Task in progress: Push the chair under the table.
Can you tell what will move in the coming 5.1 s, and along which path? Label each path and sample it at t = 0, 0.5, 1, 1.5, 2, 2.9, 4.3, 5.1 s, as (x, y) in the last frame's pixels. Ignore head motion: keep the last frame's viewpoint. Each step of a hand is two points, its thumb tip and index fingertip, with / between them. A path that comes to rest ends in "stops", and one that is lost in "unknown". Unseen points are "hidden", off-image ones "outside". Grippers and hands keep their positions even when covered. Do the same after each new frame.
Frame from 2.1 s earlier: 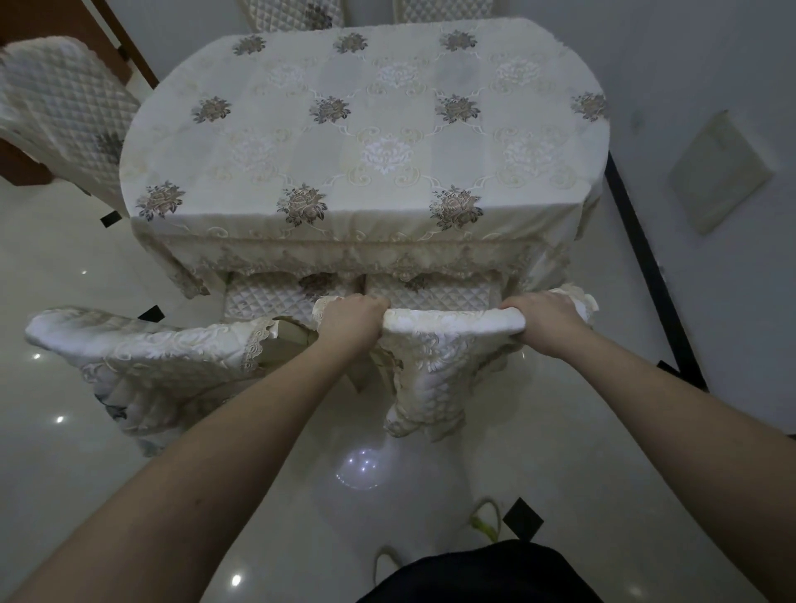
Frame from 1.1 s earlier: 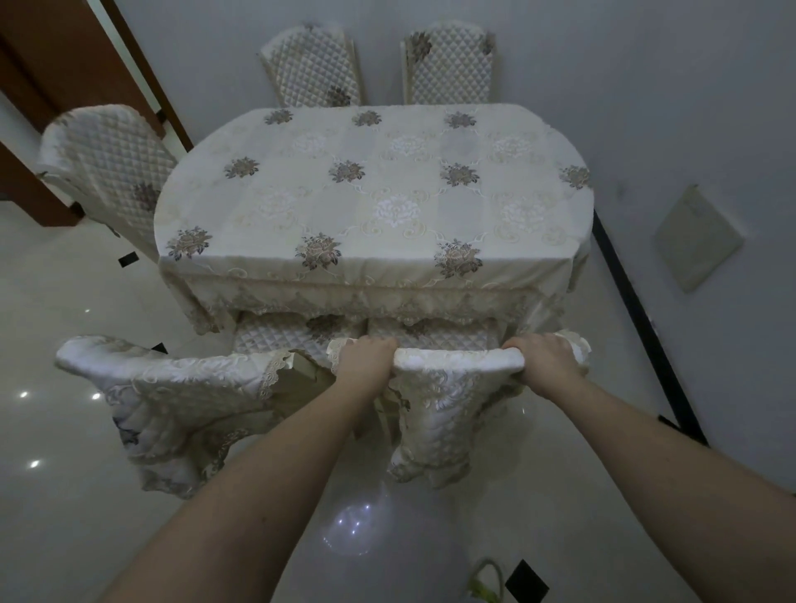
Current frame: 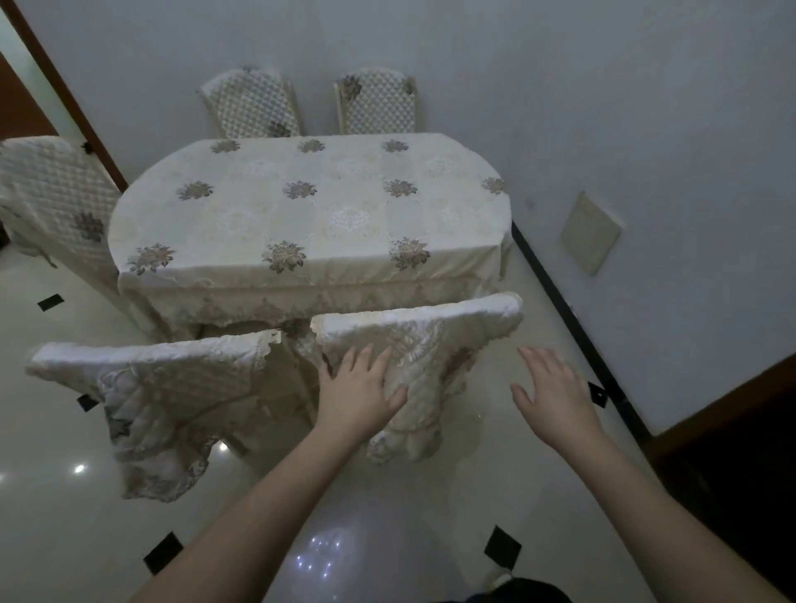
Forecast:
left hand: (403, 379)/(388, 343) (528, 407)/(506, 370) (653, 408)/(616, 373) (614, 311)/(590, 297) (653, 243)/(631, 234) (566, 165)/(551, 166) (495, 49)/(478, 48) (447, 54)/(434, 51)
right hand: (514, 382)/(524, 346) (642, 415)/(645, 375) (760, 425)/(759, 386) (706, 317)/(704, 301) (716, 260)/(717, 253) (608, 161)/(608, 150) (517, 52)/(512, 52) (463, 49)/(458, 46)

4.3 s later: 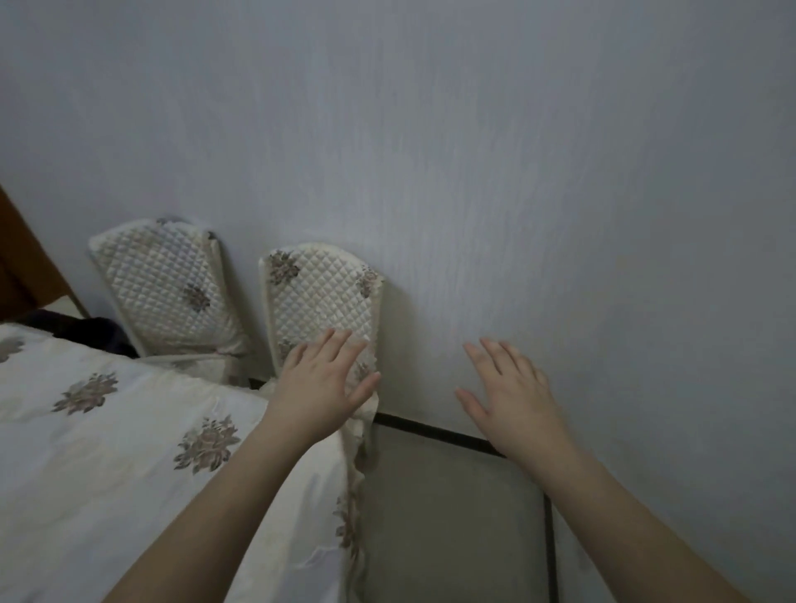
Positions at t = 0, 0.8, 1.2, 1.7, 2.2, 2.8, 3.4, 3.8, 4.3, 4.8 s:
dining chair with cream quilted cover: (323, 321) (323, 321) (323, 321) (323, 321) (323, 321) (321, 318) (298, 342) (288, 362) (287, 375) (288, 381)
left hand: (374, 373)/(361, 335) (369, 285)/(357, 268) (356, 272)/(342, 258) (335, 258)/(325, 243) (322, 255)/(313, 247) (325, 256)/(312, 248) (295, 263)/(278, 257) (282, 271)/(263, 268) stops
right hand: (460, 388)/(472, 358) (411, 280)/(415, 263) (394, 265)/(393, 248) (353, 261)/(350, 245) (345, 267)/(350, 250) (341, 267)/(338, 242) (313, 273)/(307, 247) (301, 281)/(293, 255) (301, 288)/(294, 261) (301, 288)/(294, 262)

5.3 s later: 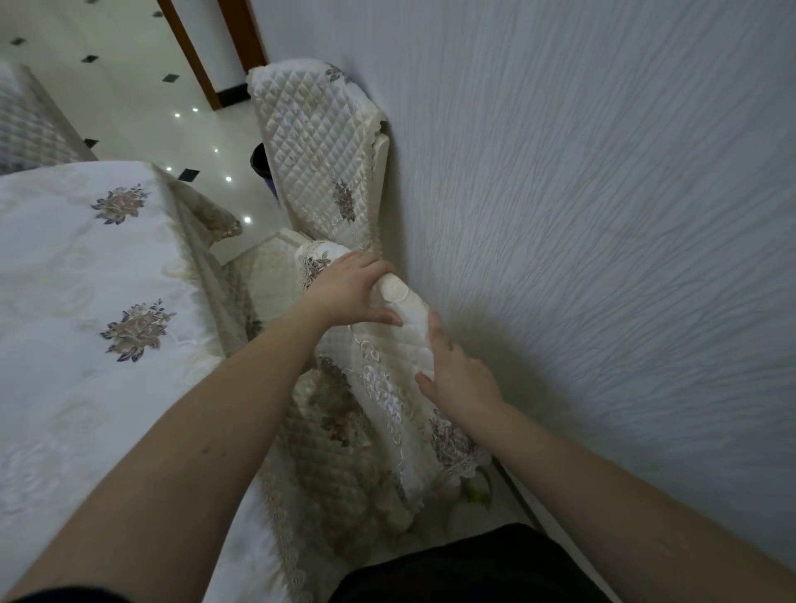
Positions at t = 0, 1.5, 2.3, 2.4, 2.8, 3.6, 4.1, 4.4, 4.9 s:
left hand: (401, 321)/(392, 274) (300, 594)/(251, 564) unknown
right hand: (417, 369)/(435, 307) (412, 424)/(402, 367) outside outside outside unknown

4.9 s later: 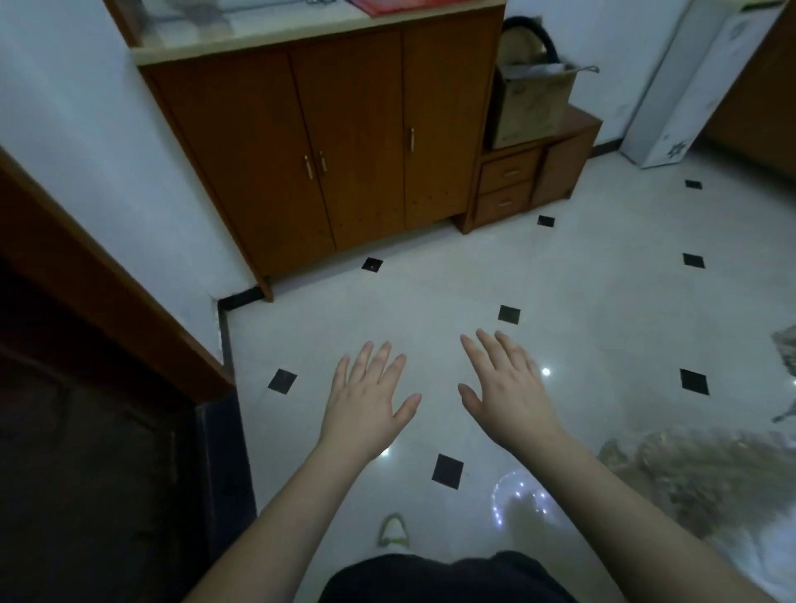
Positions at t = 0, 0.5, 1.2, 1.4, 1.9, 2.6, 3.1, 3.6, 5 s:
left hand: (418, 388)/(401, 346) (561, 246)/(558, 221) (768, 143)/(756, 141) outside outside outside outside outside unknown
right hand: (461, 383)/(469, 333) (603, 280)/(628, 249) outside outside outside outside outside outside unknown

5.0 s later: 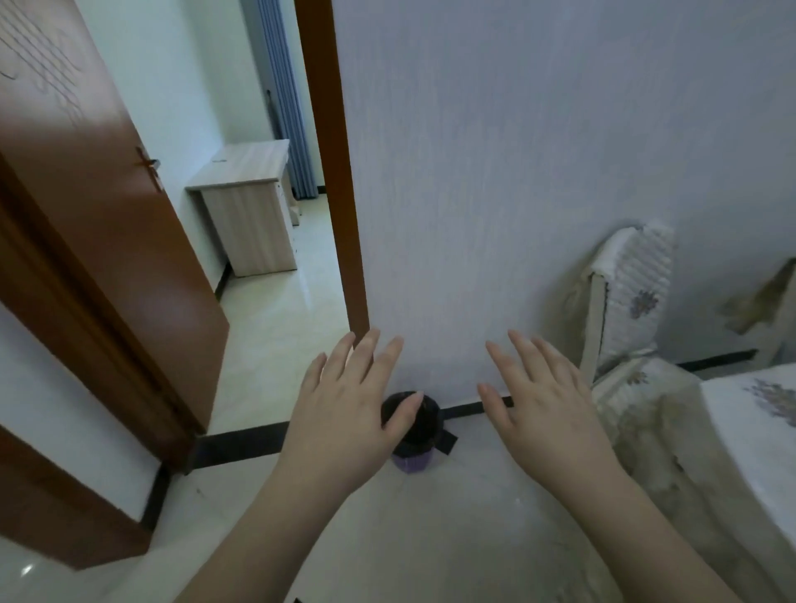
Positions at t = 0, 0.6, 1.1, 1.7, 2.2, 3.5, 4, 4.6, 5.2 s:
dining chair with cream quilted cover: (628, 317) (628, 317) (628, 317) (628, 317) (628, 317) (629, 322) (664, 326) (685, 331) (693, 334)
left hand: (424, 382)/(401, 319) (505, 262)/(498, 235) (545, 213)/(548, 204) (625, 198)/(626, 191) (623, 221)/(617, 213) (639, 268)/(626, 246) (670, 270)/(662, 246) (688, 272)/(683, 249) (693, 273)/(690, 249)
right hand: (485, 387)/(494, 355) (536, 264)/(549, 250) (574, 226)/(592, 215) (640, 215)/(657, 200) (636, 221)/(650, 204) (651, 251)/(643, 237) (691, 253)/(681, 240) (715, 255)/(707, 242) (721, 260)/(713, 247)

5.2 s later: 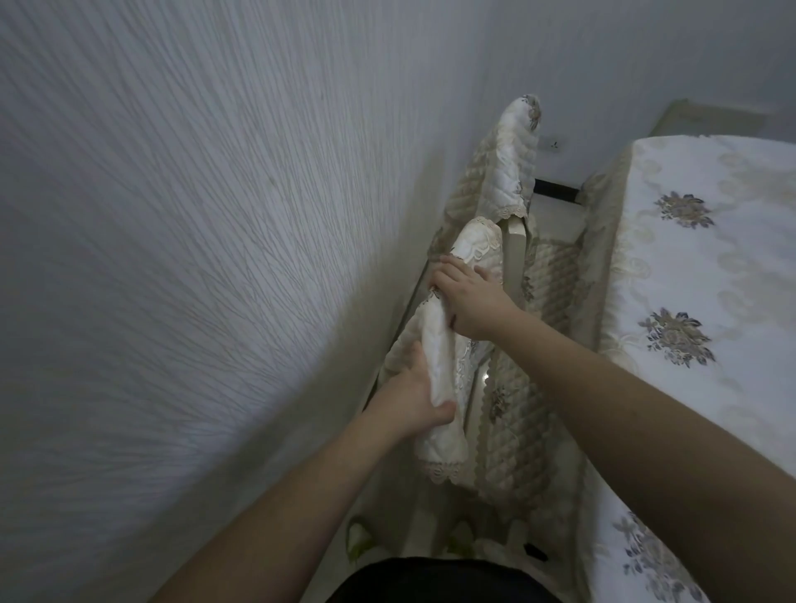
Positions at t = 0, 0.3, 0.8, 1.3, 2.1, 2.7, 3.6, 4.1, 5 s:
dining chair with cream quilted cover: (458, 361) (460, 367) (467, 366) (473, 371) (462, 367) (470, 352) (457, 335) (471, 336) (461, 332)
left hand: (456, 404)/(412, 329) (458, 413)/(414, 338) (469, 416)/(423, 343) (475, 415)/(433, 341) (484, 275)/(474, 270) (484, 306)/(482, 276) (461, 297)/(463, 272) (480, 304)/(477, 275) (453, 294)/(462, 269)
right hand: (458, 314)/(432, 289) (456, 315)/(431, 295) (467, 322)/(440, 298) (480, 322)/(452, 300) (485, 337)/(493, 305) (431, 416)/(468, 368) (407, 398)/(452, 360) (426, 411)/(464, 369) (396, 390)/(446, 357)

